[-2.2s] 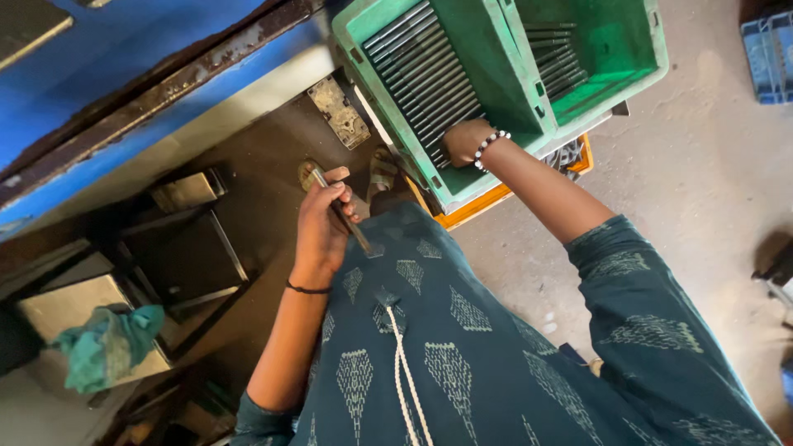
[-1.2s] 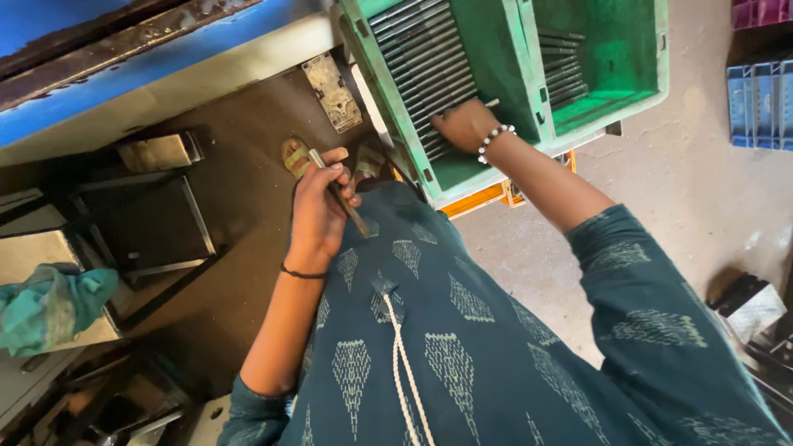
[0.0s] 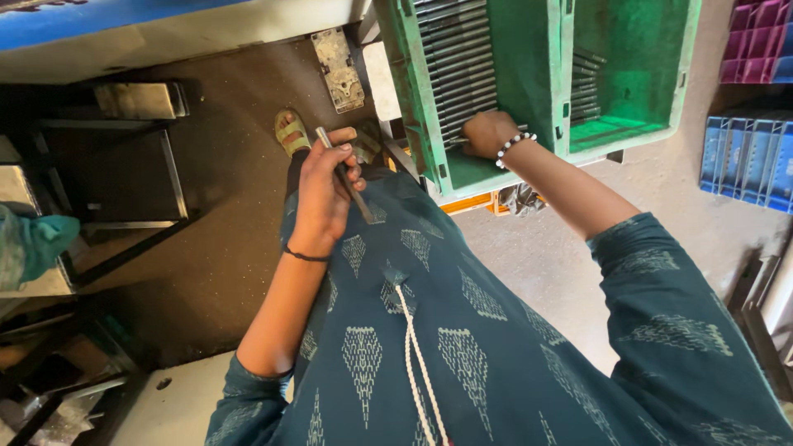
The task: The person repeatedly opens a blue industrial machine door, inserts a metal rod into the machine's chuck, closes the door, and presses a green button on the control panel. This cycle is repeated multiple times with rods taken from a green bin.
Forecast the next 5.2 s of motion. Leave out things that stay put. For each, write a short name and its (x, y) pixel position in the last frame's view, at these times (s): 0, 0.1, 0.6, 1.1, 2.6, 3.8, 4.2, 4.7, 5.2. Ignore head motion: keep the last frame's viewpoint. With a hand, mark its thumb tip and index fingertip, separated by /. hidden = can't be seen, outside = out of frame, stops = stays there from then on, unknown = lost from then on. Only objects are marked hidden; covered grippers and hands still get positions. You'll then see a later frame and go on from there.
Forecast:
metal rod: (344, 175) (345, 175) (345, 168) (346, 173) (371, 167) (354, 170) (362, 165) (347, 159) (345, 163)
dark steel rod: (486, 135) (486, 135) (475, 154) (467, 151) hidden hidden hidden hidden hidden
left hand: (344, 150)/(351, 133) (346, 150)/(352, 134) (343, 143)/(351, 127) (345, 146)/(351, 130) (372, 141)/(379, 127) (350, 143)/(355, 129) (357, 140)/(365, 125) (343, 134)/(347, 120) (331, 130)/(345, 118)
right hand: (465, 150)/(472, 141) (465, 147)/(471, 141) (454, 161)/(456, 156) (456, 158)/(446, 152) (429, 140)/(429, 142) (432, 153)/(441, 144) (432, 149)/(436, 149) (475, 147)/(469, 147) (463, 129)/(463, 117)

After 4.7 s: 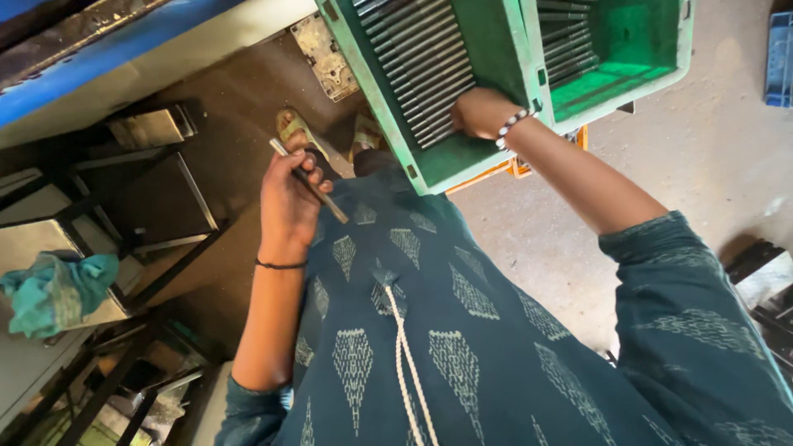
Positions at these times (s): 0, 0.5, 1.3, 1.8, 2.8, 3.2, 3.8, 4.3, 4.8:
metal rod: (309, 181) (306, 186) (372, 157) (142, 141) outside outside outside (27, 188) (50, 192)
left hand: (299, 157)/(302, 141) (282, 158)/(297, 141) outside outside outside outside outside outside outside
right hand: (462, 126)/(457, 126) (420, 128)/(420, 113) (366, 182)/(359, 162) (166, 209)/(144, 139) outside outside outside (25, 222)/(51, 181) (56, 224)/(74, 185)

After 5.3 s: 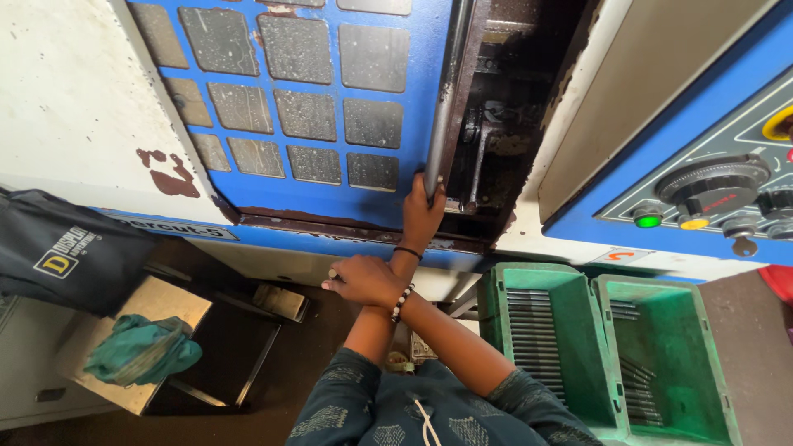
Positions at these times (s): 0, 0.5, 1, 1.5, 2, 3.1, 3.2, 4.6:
metal rod: (333, 275) (333, 275) (334, 278) (328, 276) (321, 284) (338, 293) stops
blue sliding machine door: (304, 99) (307, 100) (299, 98) (300, 98) (308, 88) (305, 109) (309, 112) (319, 138)
right hand: (325, 286)/(339, 279) (325, 287)/(337, 281) (326, 291)/(337, 282) (319, 290)/(332, 279) (313, 299)/(327, 289) (332, 312)/(343, 299) (330, 310)/(340, 296) (327, 312)/(337, 300)

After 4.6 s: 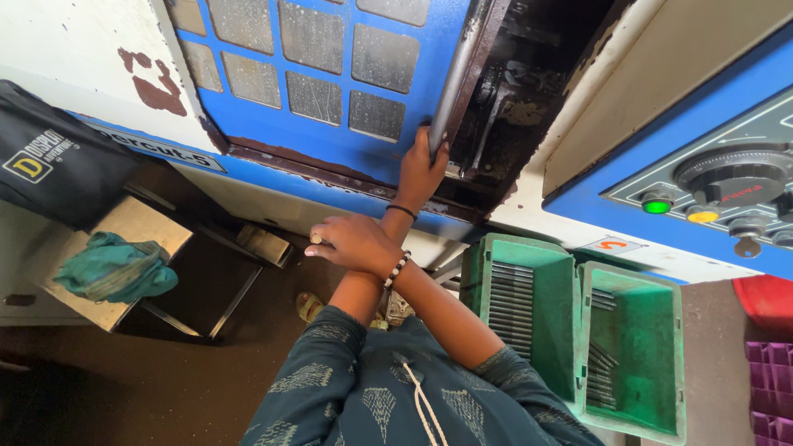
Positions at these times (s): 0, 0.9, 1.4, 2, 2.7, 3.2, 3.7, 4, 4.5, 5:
metal rod: (317, 240) (318, 242) (317, 243) (316, 241) (316, 241) (316, 242) (312, 242) (302, 236) (273, 205) (272, 186)
blue sliding machine door: (322, 68) (320, 64) (309, 51) (315, 42) (313, 42) (310, 42) (316, 45) (317, 40) (332, 45) (355, 56)
left hand: (445, 143)/(436, 132) (445, 145)/(437, 132) (445, 143)/(435, 130) (445, 143)/(436, 133) (446, 143)/(436, 134) (446, 143)/(436, 133) (446, 147)/(436, 132) (446, 152)/(435, 136) (447, 161)/(443, 144) (444, 167)/(443, 145)
right hand: (307, 254)/(319, 244) (309, 256)/(321, 246) (309, 257)/(321, 248) (308, 257)/(319, 246) (308, 257)/(320, 247) (308, 257)/(320, 248) (303, 256)/(317, 246) (294, 250)/(309, 241) (263, 214)/(270, 208) (261, 191)/(269, 189)

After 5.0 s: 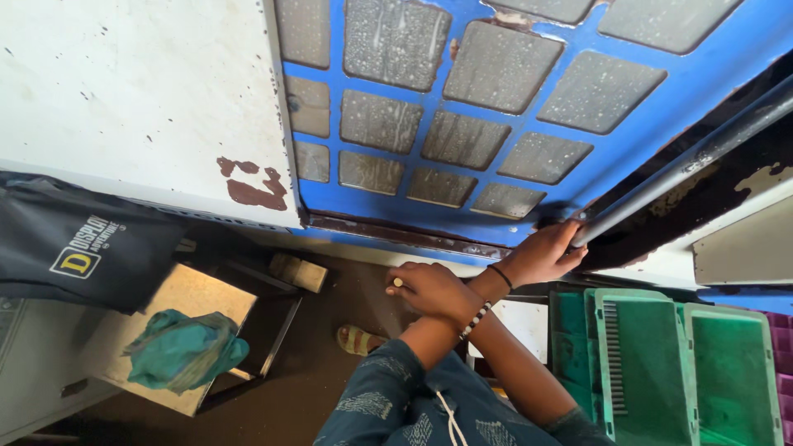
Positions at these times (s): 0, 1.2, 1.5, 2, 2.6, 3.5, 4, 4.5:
metal rod: (398, 284) (347, 261) (337, 284) (464, 258) (414, 141) (426, 134) (418, 134) (451, 119)
blue sliding machine door: (465, 124) (422, 78) (396, 70) (359, 68) (305, 59) (307, 64) (279, 75) (289, 91)
left hand: (587, 253)/(583, 229) (514, 235)/(510, 223) (473, 222)/(470, 209) (430, 203)/(416, 201) (358, 182)/(353, 183) (353, 186)/(353, 188) (348, 187)/(347, 191) (346, 191)/(346, 195)
right hand: (390, 293)/(392, 285) (330, 270)/(334, 260) (357, 241)/(338, 258) (496, 207)/(472, 217) (435, 99)/(422, 109) (455, 95)/(433, 104) (418, 89)/(410, 107) (439, 104)/(440, 108)

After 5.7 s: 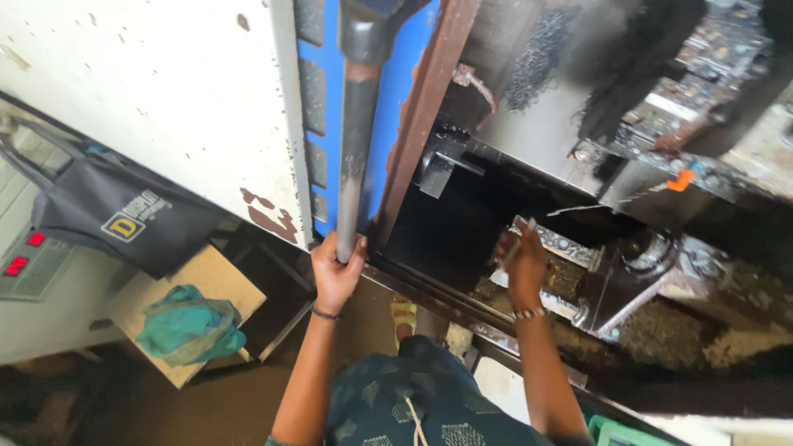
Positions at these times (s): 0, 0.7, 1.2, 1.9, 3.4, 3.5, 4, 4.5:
machined metal rod: (518, 244) outside outside outside outside outside outside outside
blue sliding machine door: (365, 124) (344, 175) (363, 207) (417, 217) outside outside hidden hidden
left hand: (364, 239)/(361, 240) (363, 235)/(356, 233) (356, 231)/(347, 219) (427, 260)/(408, 229) outside outside outside outside
right hand: (526, 233)/(516, 225) outside outside outside outside outside outside outside

